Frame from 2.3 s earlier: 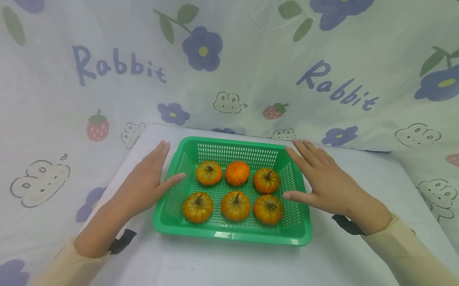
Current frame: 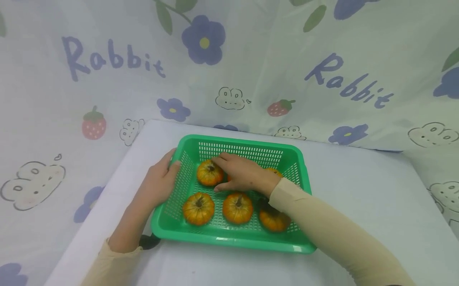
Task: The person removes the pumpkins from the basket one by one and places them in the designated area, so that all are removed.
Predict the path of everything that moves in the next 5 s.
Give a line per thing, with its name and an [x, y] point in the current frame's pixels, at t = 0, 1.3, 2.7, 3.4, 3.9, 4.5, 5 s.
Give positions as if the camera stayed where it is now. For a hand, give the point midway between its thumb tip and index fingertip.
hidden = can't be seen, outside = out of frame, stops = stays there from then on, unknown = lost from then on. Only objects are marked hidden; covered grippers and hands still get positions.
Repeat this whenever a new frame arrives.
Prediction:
small orange-green pumpkin: [210, 172] [208, 174] [212, 164] [217, 166] [233, 167] [278, 169] [304, 170]
right hand: [207, 176] [206, 177] [212, 165] [222, 168] [239, 169] [285, 172] [312, 172]

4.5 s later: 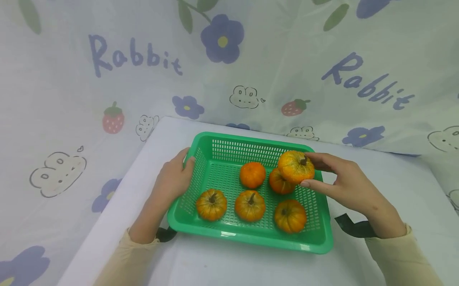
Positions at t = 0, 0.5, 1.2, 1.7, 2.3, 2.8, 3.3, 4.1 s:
small orange-green pumpkin: [296, 167] [322, 169] [336, 172] [328, 181] stops
right hand: [301, 171] [328, 172] [342, 177] [330, 185] [328, 186] [334, 177] [306, 166] [233, 178]

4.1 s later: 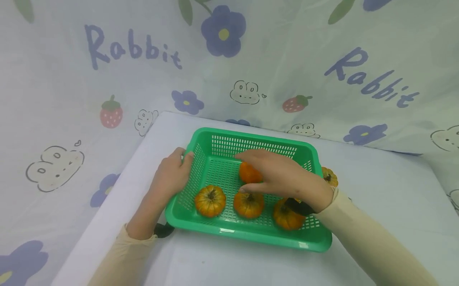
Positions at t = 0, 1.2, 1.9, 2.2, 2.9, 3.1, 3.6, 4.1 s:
small orange-green pumpkin: [210, 201] [210, 201] [210, 201] [211, 201] [218, 185] [218, 184] [225, 180] [246, 179]
right hand: [233, 176] [207, 200] [208, 199] [208, 200] [216, 185] [218, 183] [226, 181] [247, 179]

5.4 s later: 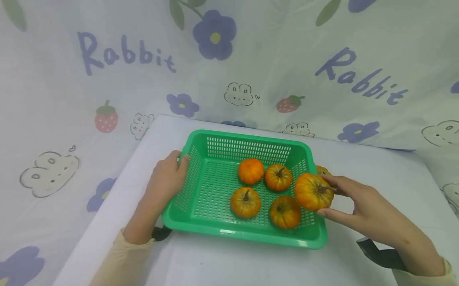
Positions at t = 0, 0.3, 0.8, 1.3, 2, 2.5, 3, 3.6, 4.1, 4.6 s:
small orange-green pumpkin: [313, 192] [324, 193] [338, 197] [338, 203] [329, 209] [328, 208] stops
right hand: [317, 196] [327, 198] [342, 202] [340, 209] [327, 213] [325, 212] [325, 210] [326, 210] [330, 210] [338, 206]

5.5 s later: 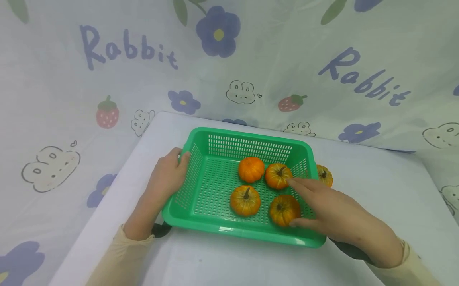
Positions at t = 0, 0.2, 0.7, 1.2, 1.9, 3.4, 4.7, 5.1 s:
small orange-green pumpkin: [285, 211] [285, 211] [285, 211] [284, 212] [284, 212] [283, 213] [295, 205] [301, 205]
right hand: [286, 203] [281, 206] [280, 214] [280, 213] [281, 213] [281, 215] [295, 208] [302, 208]

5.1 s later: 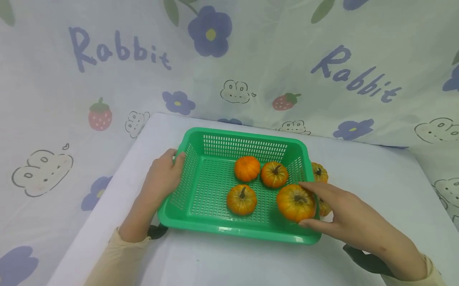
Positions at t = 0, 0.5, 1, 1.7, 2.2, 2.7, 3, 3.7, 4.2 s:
small orange-green pumpkin: [296, 203] [311, 199] [329, 189] [344, 178] [346, 175] [342, 178] stops
right hand: [297, 205] [314, 202] [332, 193] [347, 181] [350, 177] [344, 180] [343, 180] [345, 182] [347, 183]

